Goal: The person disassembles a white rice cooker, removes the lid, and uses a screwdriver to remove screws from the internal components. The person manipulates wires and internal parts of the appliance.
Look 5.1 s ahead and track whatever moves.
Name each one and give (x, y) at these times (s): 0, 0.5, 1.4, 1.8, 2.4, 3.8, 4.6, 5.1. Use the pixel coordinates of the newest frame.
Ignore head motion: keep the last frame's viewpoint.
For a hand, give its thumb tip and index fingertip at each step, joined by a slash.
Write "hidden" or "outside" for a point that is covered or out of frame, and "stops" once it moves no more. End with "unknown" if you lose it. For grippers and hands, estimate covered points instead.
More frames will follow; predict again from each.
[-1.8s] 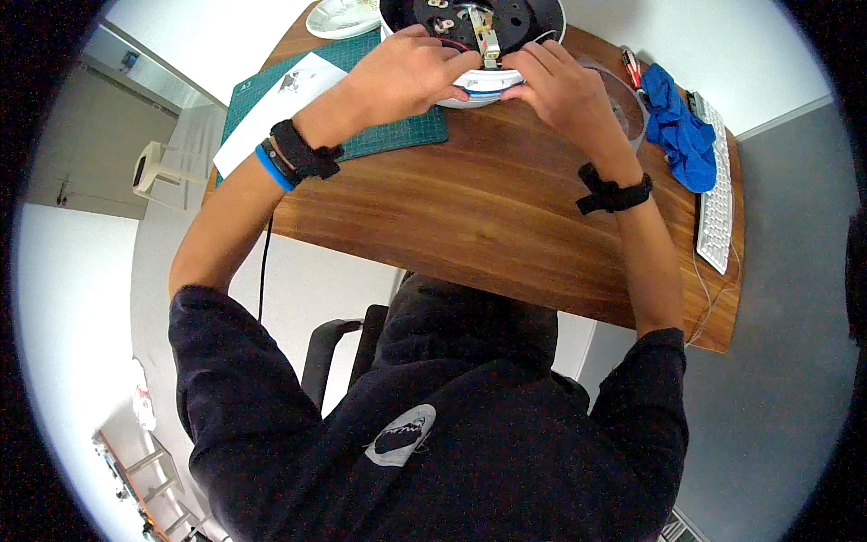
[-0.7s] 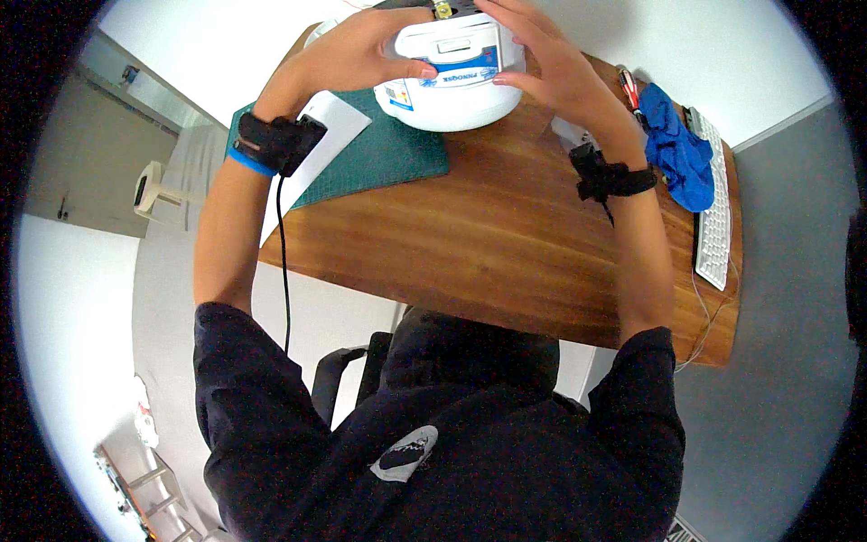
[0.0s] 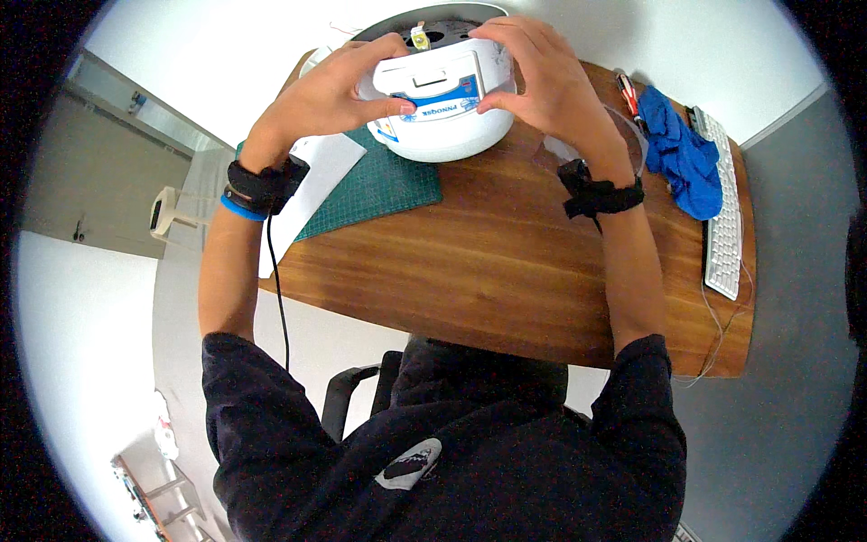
white rice cooker: (436, 84) (434, 85) (435, 86) (436, 84) (440, 84) (443, 82) (454, 80) (447, 104)
white and blue control panel: (433, 87) (437, 88) (440, 86) (443, 85) (449, 84) (451, 85) (469, 148) (466, 174)
left hand: (411, 110)/(417, 67) (414, 109)/(424, 63) (419, 101)/(432, 62) (418, 99)/(437, 60) (430, 118)/(427, 63) (425, 118)/(434, 65) (442, 159)/(425, 141) (422, 181)/(416, 169)
right hand: (483, 98)/(475, 37) (483, 105)/(475, 35) (492, 102)/(480, 36) (476, 112)/(466, 36) (487, 104)/(467, 46) (486, 110)/(471, 43) (490, 154)/(506, 133) (501, 174)/(510, 157)

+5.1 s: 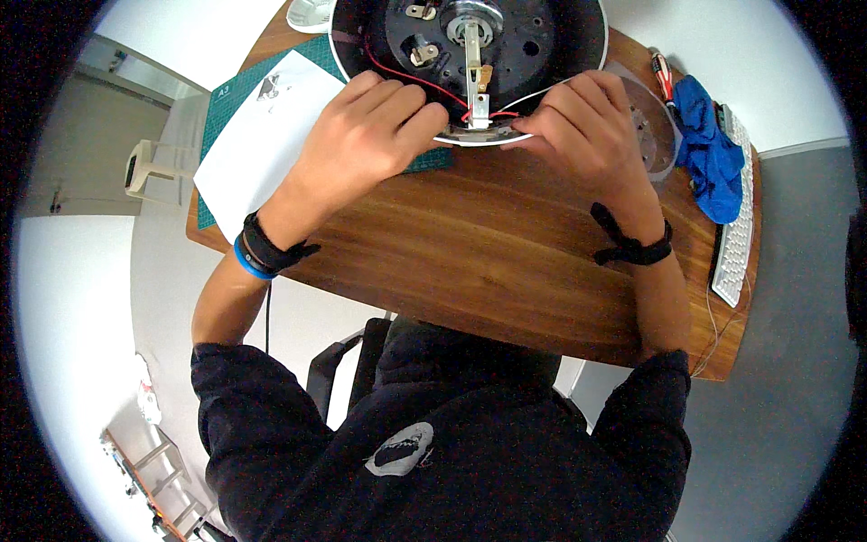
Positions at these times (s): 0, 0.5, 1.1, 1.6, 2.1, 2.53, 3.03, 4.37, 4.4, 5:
white rice cooker: (469, 51) (469, 45) (473, 45) (506, 73) (495, 89) (494, 90) (508, 87) (505, 79) (505, 80) (497, 85)
white and blue control panel: (481, 138) (479, 123) (475, 70) (479, 31) (448, 29) (456, 32) (469, 32) outside outside outside
left hand: (424, 140)/(420, 127) (440, 133)/(423, 110) (462, 98)/(457, 65) (444, 44)/(448, 31) (420, 39)/(441, 44) (426, 48)/(445, 50) (454, 51)/(468, 52) (430, 3)/(456, 28) (430, 1)/(458, 25) (430, 5)/(441, 5)
right hand: (522, 144)/(537, 127) (516, 130)/(533, 110) (528, 74)/outside (528, 122)/(577, 17) (527, 95)/(532, 12) (521, 86)/(531, 1) (505, 55)/outside (547, 19)/outside (546, 12)/outside outside

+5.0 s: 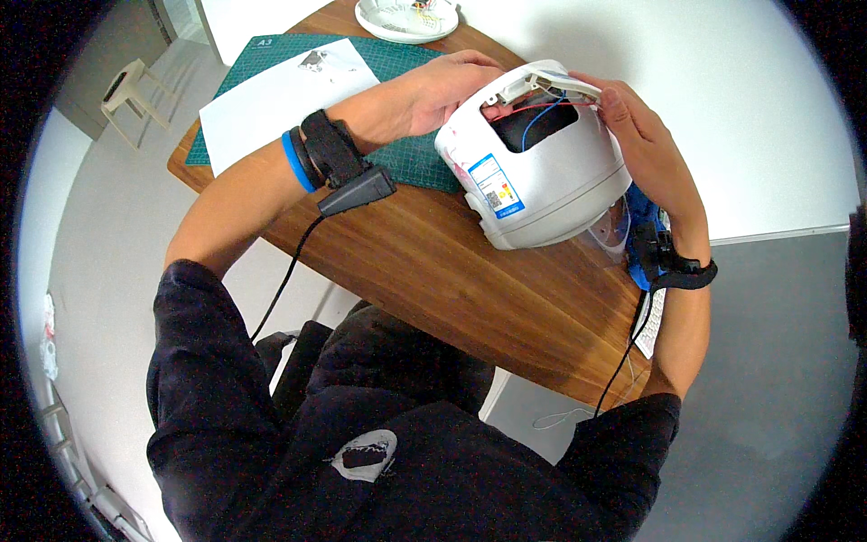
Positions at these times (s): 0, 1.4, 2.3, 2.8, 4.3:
white rice cooker: (535, 157) (489, 146) (487, 142) (488, 142) (539, 171)
white and blue control panel: (553, 87) (555, 117) (569, 128) (545, 127) (568, 168)
left hand: (510, 75)/(508, 75) (493, 84)/(506, 87) (509, 105)/(516, 92) (509, 107)/(514, 89) (559, 147)/(567, 116)
right hand: (606, 95)/(570, 78) (550, 152)/(562, 99) (555, 162)/(570, 112) (527, 166)/(543, 109) (579, 181)/(601, 113)

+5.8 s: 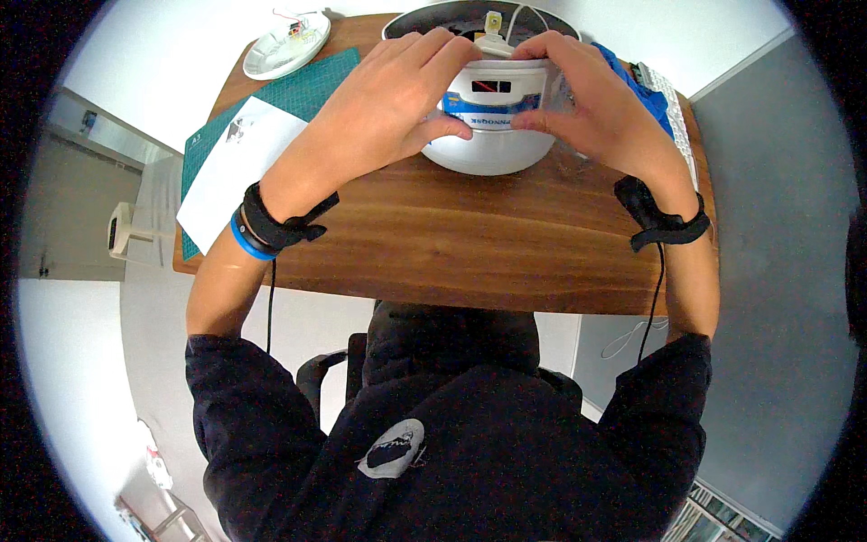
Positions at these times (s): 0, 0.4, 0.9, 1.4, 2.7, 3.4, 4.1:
white rice cooker: (485, 89) (488, 89) (480, 76) (473, 74) (451, 71) (449, 64) (461, 66)
white and blue control panel: (490, 99) (497, 97) (487, 118) (485, 101) (480, 64) (475, 71) (477, 90)
left hand: (462, 128)/(477, 58) (469, 129)/(486, 59) (456, 140)/(477, 82) (442, 113)/(452, 72) (450, 96)/(464, 32) (456, 70)/(451, 46) (460, 99)/(462, 53)
right hand: (524, 110)/(518, 58) (531, 117)/(521, 56) (519, 131)/(501, 81) (521, 118)/(497, 68) (507, 73)/(487, 32) (505, 74)/(493, 32) (509, 72)/(495, 52)

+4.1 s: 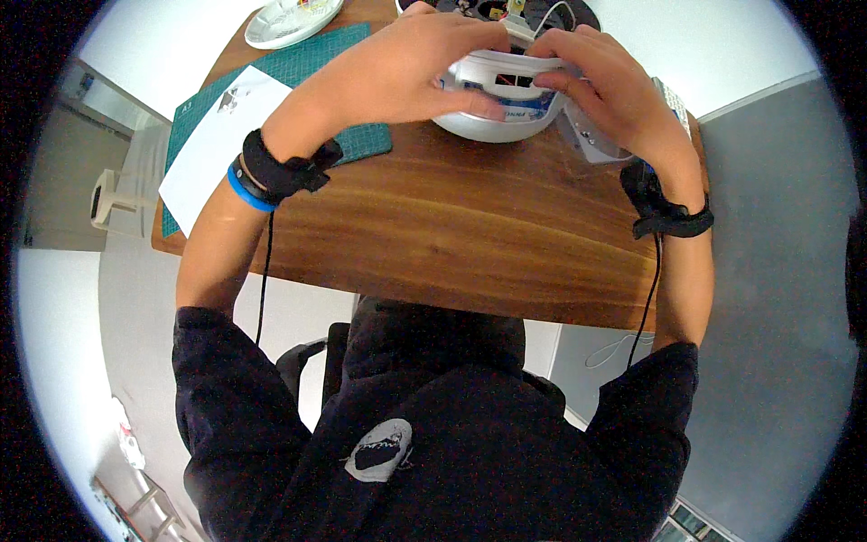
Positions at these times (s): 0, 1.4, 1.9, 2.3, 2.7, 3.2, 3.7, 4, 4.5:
white rice cooker: (499, 62) (483, 54) (481, 66) (481, 71) (481, 66) (491, 59) stops
white and blue control panel: (512, 89) (500, 93) (507, 69) (512, 73) (507, 70) (523, 91) (522, 103) (513, 118) (499, 119)
left hand: (494, 97)/(502, 48) (477, 103)/(491, 20) (471, 102)/(506, 21) (469, 108)/(516, 22) (485, 89)/(508, 23) (490, 100)/(502, 60) (492, 104)/(492, 75) (486, 121)/(486, 93) (474, 130)/(486, 86)
right hand: (547, 76)/(535, 53) (539, 112)/(517, 80) (546, 83)/(522, 49) (558, 77)/(536, 46) (552, 67)/(547, 18) (550, 97)/(541, 60) (549, 106)/(545, 77) (539, 112)/(538, 87) (536, 110)/(535, 90)

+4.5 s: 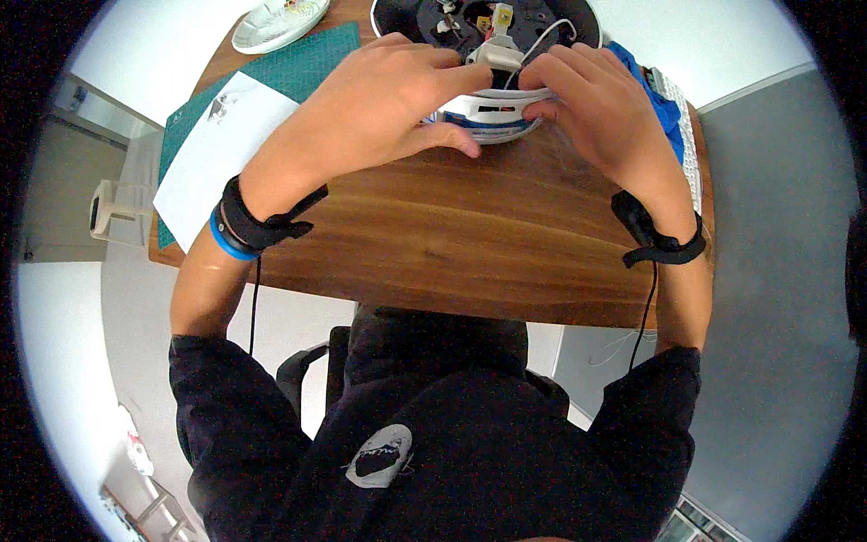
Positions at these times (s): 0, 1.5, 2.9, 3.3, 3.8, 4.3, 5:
white rice cooker: (485, 54) (461, 15) outside outside outside outside outside
white and blue control panel: (493, 114) (467, 52) outside outside outside outside outside
left hand: (467, 126)/(477, 80) (424, 56)/(433, 38) outside (357, 8)/outside (356, 8)/outside outside outside
right hand: (532, 103)/(530, 81) (488, 62)/outside (455, 22)/outside (458, 22)/outside (461, 30)/outside (462, 35)/outside (428, 44)/outside

